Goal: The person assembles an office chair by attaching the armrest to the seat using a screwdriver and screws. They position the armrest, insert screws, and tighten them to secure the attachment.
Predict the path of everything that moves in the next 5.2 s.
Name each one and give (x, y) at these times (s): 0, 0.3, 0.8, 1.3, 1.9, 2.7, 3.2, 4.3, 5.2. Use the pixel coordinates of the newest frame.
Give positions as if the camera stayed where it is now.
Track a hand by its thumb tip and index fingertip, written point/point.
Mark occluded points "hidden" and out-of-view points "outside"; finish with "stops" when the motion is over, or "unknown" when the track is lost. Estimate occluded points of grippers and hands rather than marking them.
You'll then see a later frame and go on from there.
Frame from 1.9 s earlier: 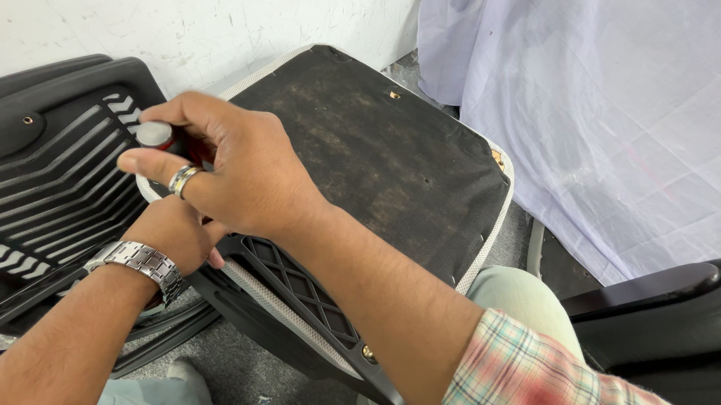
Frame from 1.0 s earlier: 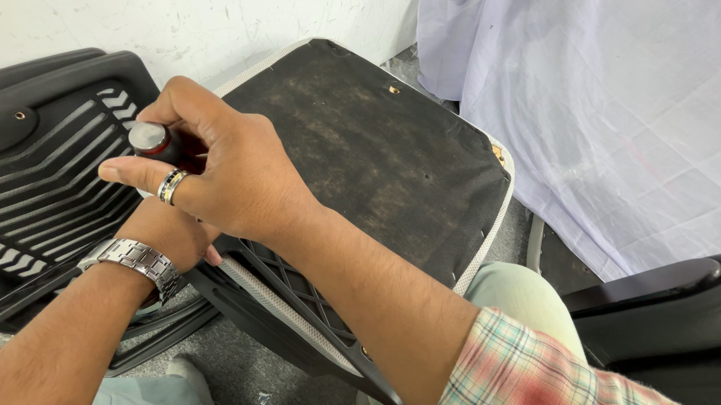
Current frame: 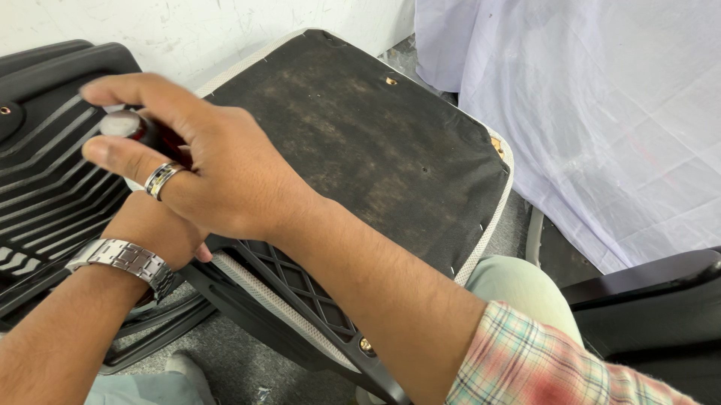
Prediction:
red and black screwdriver: (169, 147) (169, 146) (167, 151) (160, 162) (154, 155) (144, 165) (152, 152) (144, 157) (186, 149)
left hand: (215, 200)/(216, 211) (219, 211)/(214, 221) (215, 203)/(212, 214) (212, 215)/(212, 208) (214, 206)/(208, 209) (206, 206)/(206, 209) (207, 213)/(205, 210) (206, 208)/(209, 215) (214, 213)/(199, 225)
right hand: (90, 159)/(111, 111) (94, 159)/(115, 124) (84, 159)/(116, 126) (76, 191)/(132, 149) (96, 179)/(109, 134) (76, 193)/(100, 144) (91, 182)/(120, 139) (101, 175)/(100, 136) (110, 166)/(141, 125)

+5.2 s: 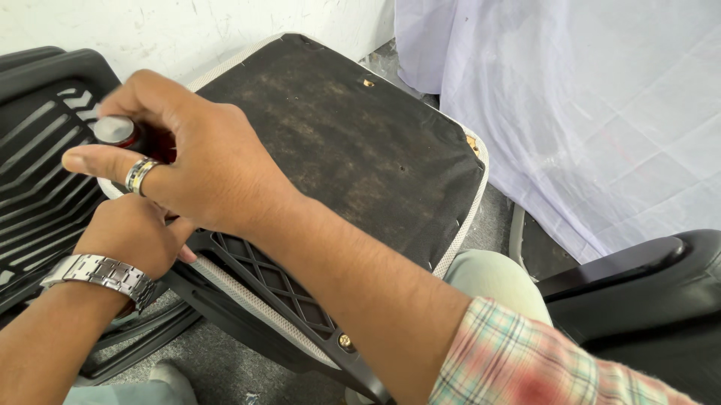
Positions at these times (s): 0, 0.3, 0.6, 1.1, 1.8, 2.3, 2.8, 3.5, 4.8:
red and black screwdriver: (160, 151) (129, 152) (112, 159) (101, 171) (102, 160) (107, 162) (109, 163) (124, 155) (160, 177)
left hand: (194, 216)/(179, 228) (182, 223)/(169, 226) (179, 216)/(168, 222) (182, 207)/(175, 217) (173, 212)/(178, 201) (189, 211)/(186, 211) (186, 212)/(188, 205) (186, 219)/(179, 222) (202, 202)/(192, 213)
right hand: (73, 169)/(108, 127) (70, 169)/(80, 127) (66, 180)/(74, 135) (71, 191)/(63, 141) (60, 182)/(69, 141) (35, 187)/(61, 152) (34, 181)/(43, 143) (34, 170)/(61, 132) (95, 143)/(85, 115)

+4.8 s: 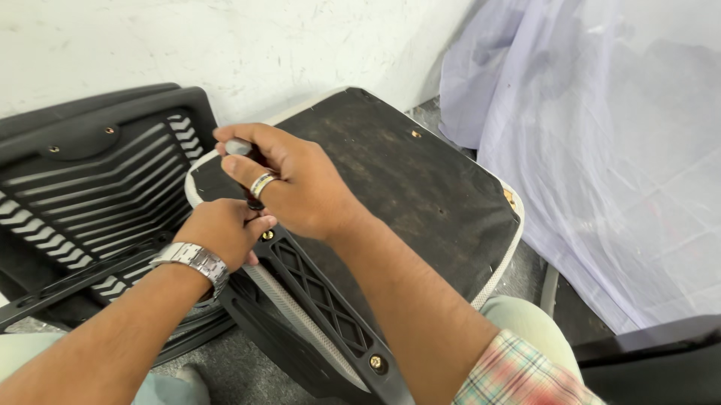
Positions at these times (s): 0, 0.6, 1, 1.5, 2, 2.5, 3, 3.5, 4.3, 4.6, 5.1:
right hand: (227, 162)/(220, 141) (214, 172)/(245, 157) (230, 165)/(226, 148) (222, 164)/(213, 135) (220, 177)/(246, 161) (213, 174)/(239, 154) (229, 171)/(243, 149) (227, 165)/(216, 137) (232, 171)/(241, 147) (224, 170)/(240, 147) (230, 173)/(259, 157)

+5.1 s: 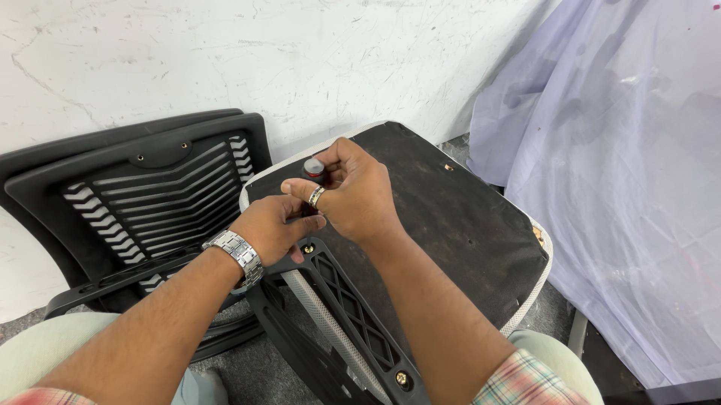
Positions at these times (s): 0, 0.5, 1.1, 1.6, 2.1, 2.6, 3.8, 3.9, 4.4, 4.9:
right hand: (290, 186)/(314, 174) (295, 183)/(300, 165) (294, 181)/(298, 160) (299, 179)/(290, 155) (288, 186)/(307, 175) (292, 188)/(304, 172) (294, 191)/(306, 169) (289, 187)/(309, 173) (296, 188)/(303, 164) (296, 183)/(287, 157)

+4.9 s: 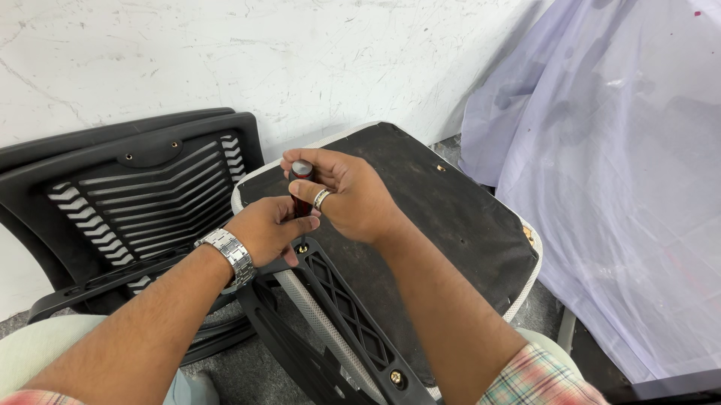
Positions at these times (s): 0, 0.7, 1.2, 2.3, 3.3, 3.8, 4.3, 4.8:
right hand: (291, 185)/(282, 159) (293, 188)/(285, 151) (280, 187)/(300, 168) (288, 187)/(281, 158) (293, 188)/(303, 173) (300, 189)/(291, 162) (288, 187)/(293, 161) (278, 195)/(307, 181)

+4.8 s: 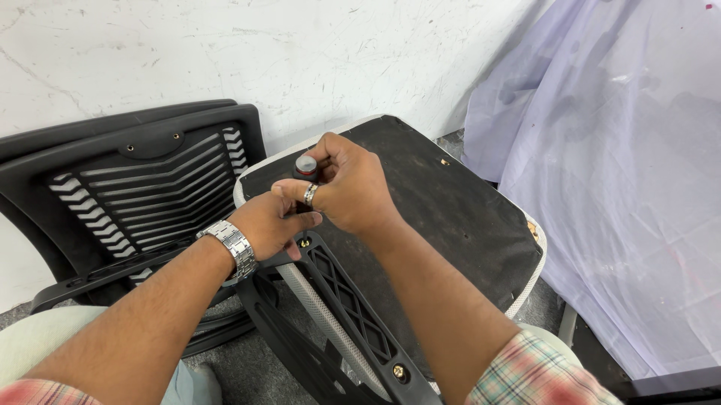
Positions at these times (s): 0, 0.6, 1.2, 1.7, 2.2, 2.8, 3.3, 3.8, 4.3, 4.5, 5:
red and black screwdriver: (305, 204) (303, 201) (303, 200) (303, 200) (303, 200) (306, 201) (306, 200) (301, 197) (303, 195) (303, 194) (326, 190)
left hand: (321, 219)/(301, 234) (322, 215)/(310, 228) (321, 216)/(312, 223) (321, 214)/(309, 225) (322, 216)/(310, 227) (323, 218)/(311, 229) (322, 217)/(310, 228) (315, 216)/(301, 230) (313, 216)/(305, 225) (316, 217)/(303, 228) (315, 236)/(310, 201)
right hand: (281, 187)/(310, 174) (291, 181)/(289, 161) (294, 181)/(285, 157) (284, 178)/(303, 163) (289, 180)/(302, 163) (295, 183)/(296, 157) (298, 189)/(290, 159) (284, 190)/(302, 178) (281, 186)/(306, 178) (284, 186)/(309, 177) (323, 174)/(329, 160)

